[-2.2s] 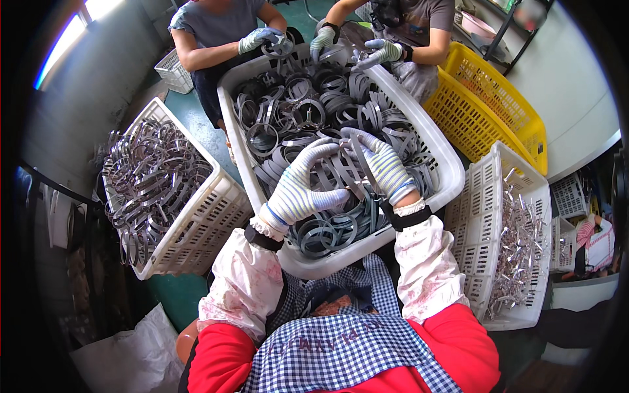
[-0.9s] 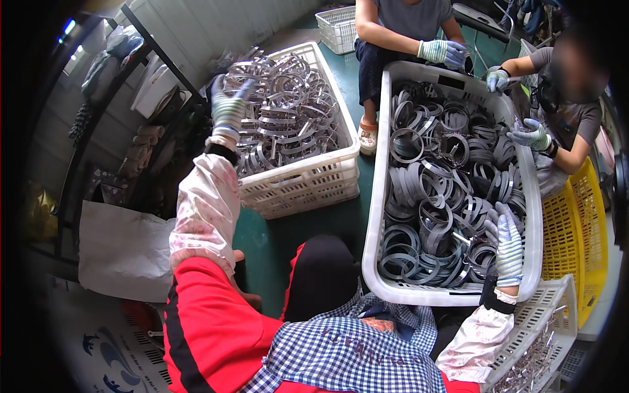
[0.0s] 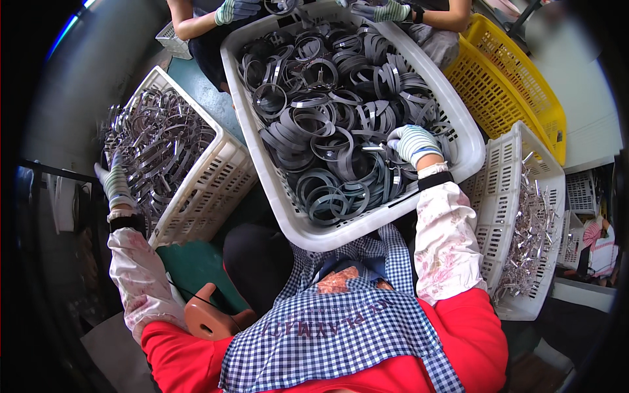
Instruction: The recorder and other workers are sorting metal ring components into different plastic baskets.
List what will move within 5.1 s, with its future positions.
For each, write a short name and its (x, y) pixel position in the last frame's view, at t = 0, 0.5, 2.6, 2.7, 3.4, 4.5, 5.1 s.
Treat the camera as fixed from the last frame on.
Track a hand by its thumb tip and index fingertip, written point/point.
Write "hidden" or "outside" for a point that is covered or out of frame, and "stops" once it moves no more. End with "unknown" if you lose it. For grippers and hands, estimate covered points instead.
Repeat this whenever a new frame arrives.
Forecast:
three-pronged wire rack for rings: (381, 150) (382, 151) (343, 131) (343, 131) (321, 120) (305, 104) (332, 107)
gray metal ring: hidden hidden (348, 105) (348, 106) (318, 109) (312, 95) (328, 119)
gray metal ring: hidden hidden hidden hidden hidden (354, 161) (383, 97)
left hand: (116, 156)/(96, 164) (362, 156)/(393, 115) (318, 121)/(332, 94) (318, 120)/(333, 95) (298, 103)/(329, 102) (253, 90)/(285, 85) (340, 122)/(332, 101)
right hand: (389, 142)/(391, 138) (382, 126)/(369, 124) (368, 144)/(373, 98) (368, 144)/(372, 101) (350, 142)/(355, 96) (349, 155)/(363, 148) (415, 89)/(392, 100)

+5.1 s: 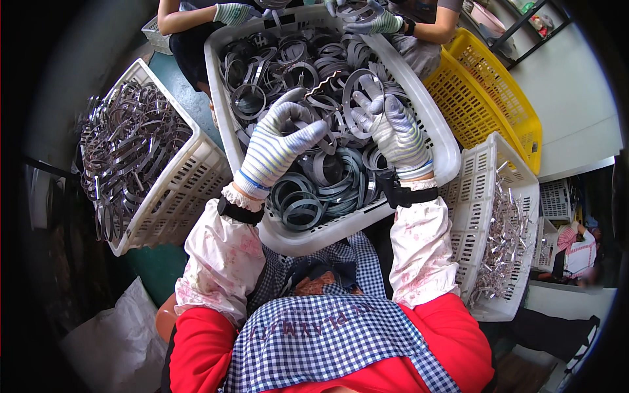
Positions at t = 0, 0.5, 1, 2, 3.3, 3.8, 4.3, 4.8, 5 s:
three-pronged wire rack for rings: (313, 110) (315, 118) (322, 126) (303, 121) (292, 111) (305, 116) (294, 108) (281, 104) (284, 107)
gray metal ring: (307, 123) hidden hidden (305, 124) (290, 114) (304, 123) (294, 113) (283, 113) (282, 118)
gray metal ring: (363, 102) (360, 111) (344, 111) (307, 104) (295, 93) (308, 104) (298, 98) (284, 98) (287, 96)
gray metal ring: hidden hidden hidden hidden (316, 143) (329, 113) (298, 82) (285, 80) (289, 84)
gray metal ring: hidden hidden hidden hidden hidden hidden hidden (301, 204) (336, 155)
left hand: (319, 126)/(311, 104) (329, 139)/(320, 142) (328, 144)/(316, 114) (272, 95)/(284, 92) (252, 92)/(281, 87) (267, 95)/(295, 98) (257, 86)/(286, 88) (238, 87)/(275, 87) (234, 88)/(272, 82)
right hand: (395, 95)/(372, 106) (390, 104)/(369, 116) (352, 132)/(352, 89) (324, 148)/(331, 103) (326, 152)/(324, 137) (338, 129)/(333, 113) (342, 111)/(340, 92) (299, 201)/(301, 190) (322, 134)/(319, 129)

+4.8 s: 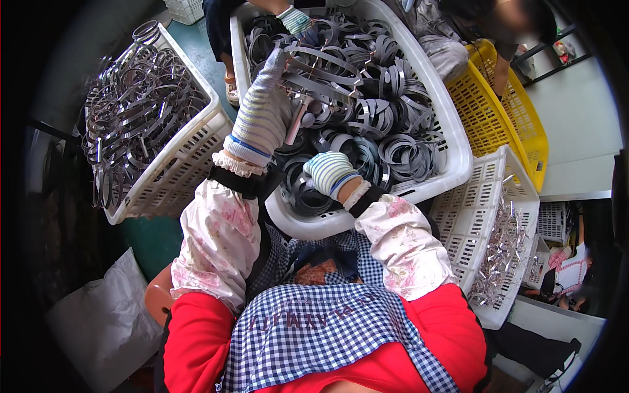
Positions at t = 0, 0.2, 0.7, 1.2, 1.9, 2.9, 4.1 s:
three-pronged wire rack for rings: (314, 81) (319, 83) (358, 121) (352, 122) (355, 125) (346, 104) (349, 114)
gray metal ring: (314, 89) (315, 94) (343, 125) (340, 125) (336, 125) (325, 124) (324, 136)
gray metal ring: (318, 75) (323, 72) (362, 118) (357, 119) (357, 123) (343, 100) (346, 117)
gray metal ring: (322, 57) (328, 62) (352, 95) (372, 127) (370, 125) (362, 84) (368, 105)
gray metal ring: (310, 187) (354, 141) (396, 118) (382, 122) (381, 127) (383, 103) (384, 100)
left hand: (274, 54)/(307, 63) (272, 54)/(308, 57) (373, 144)/(361, 94) (362, 143)/(355, 92) (360, 140)/(354, 95) (305, 71)/(325, 77) (315, 73)/(343, 84)
right hand: (308, 184)/(311, 172) (343, 119)/(340, 114) (391, 96)/(383, 84) (370, 103)/(376, 77) (369, 104)/(365, 82) (383, 130)/(373, 97) (394, 103)/(379, 98)

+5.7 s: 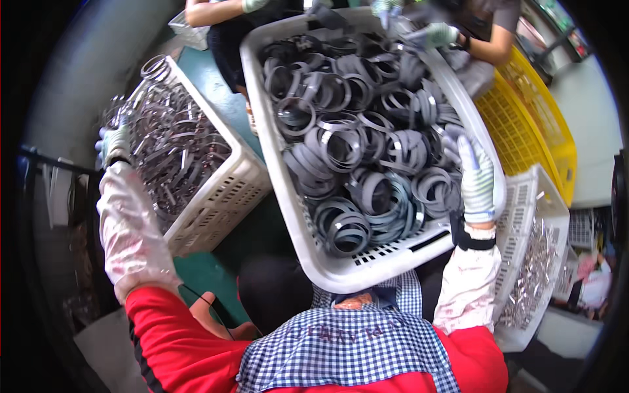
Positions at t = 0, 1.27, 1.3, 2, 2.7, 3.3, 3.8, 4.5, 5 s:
bunch of pronged wire racks: hidden (527, 284) (527, 284) (524, 287) (520, 275) (541, 298) (595, 275) (373, 99) (373, 99)
left hand: (128, 113)/(105, 130) (388, 262)/(415, 235) (385, 261)/(412, 234) (377, 255)/(404, 224) (383, 253)/(406, 223) (387, 254)/(407, 223) (398, 259)/(421, 233) (407, 260)/(426, 238) (400, 257)/(422, 230)
right hand: (465, 139)/(455, 129) (539, 300)/(554, 310) (531, 307)/(546, 315) (524, 290)/(541, 291) (516, 287)/(526, 275) (540, 299)/(543, 299) unknown

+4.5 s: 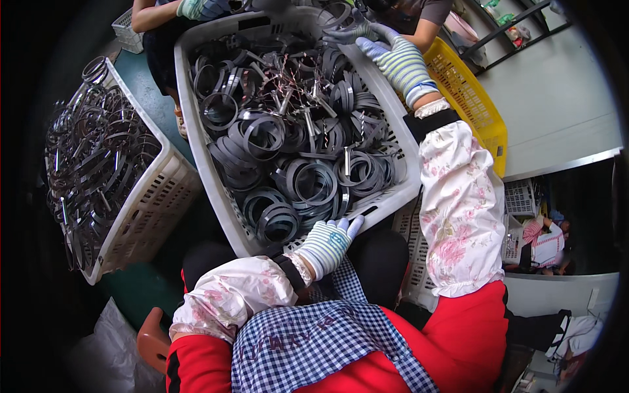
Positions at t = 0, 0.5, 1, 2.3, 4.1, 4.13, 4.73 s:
single pronged wire rack: (386, 188) (386, 188) (386, 188) (412, 195) hidden hidden hidden
second bunch of pronged wire racks: hidden hidden hidden hidden (433, 273) (434, 271) (457, 270)
left hand: (341, 240)/(357, 216) (333, 238)/(352, 209) (327, 231)/(346, 203) (326, 242)/(339, 211) (319, 233)/(330, 205) (320, 233)/(331, 205) (326, 231)/(335, 202)
right hand: (361, 45)/(372, 29) (416, 273)/(416, 265) (378, 260)/(384, 253) (421, 207)/(409, 204) (432, 281)/(445, 269) (433, 278)/(446, 268) (452, 277)/(458, 267)

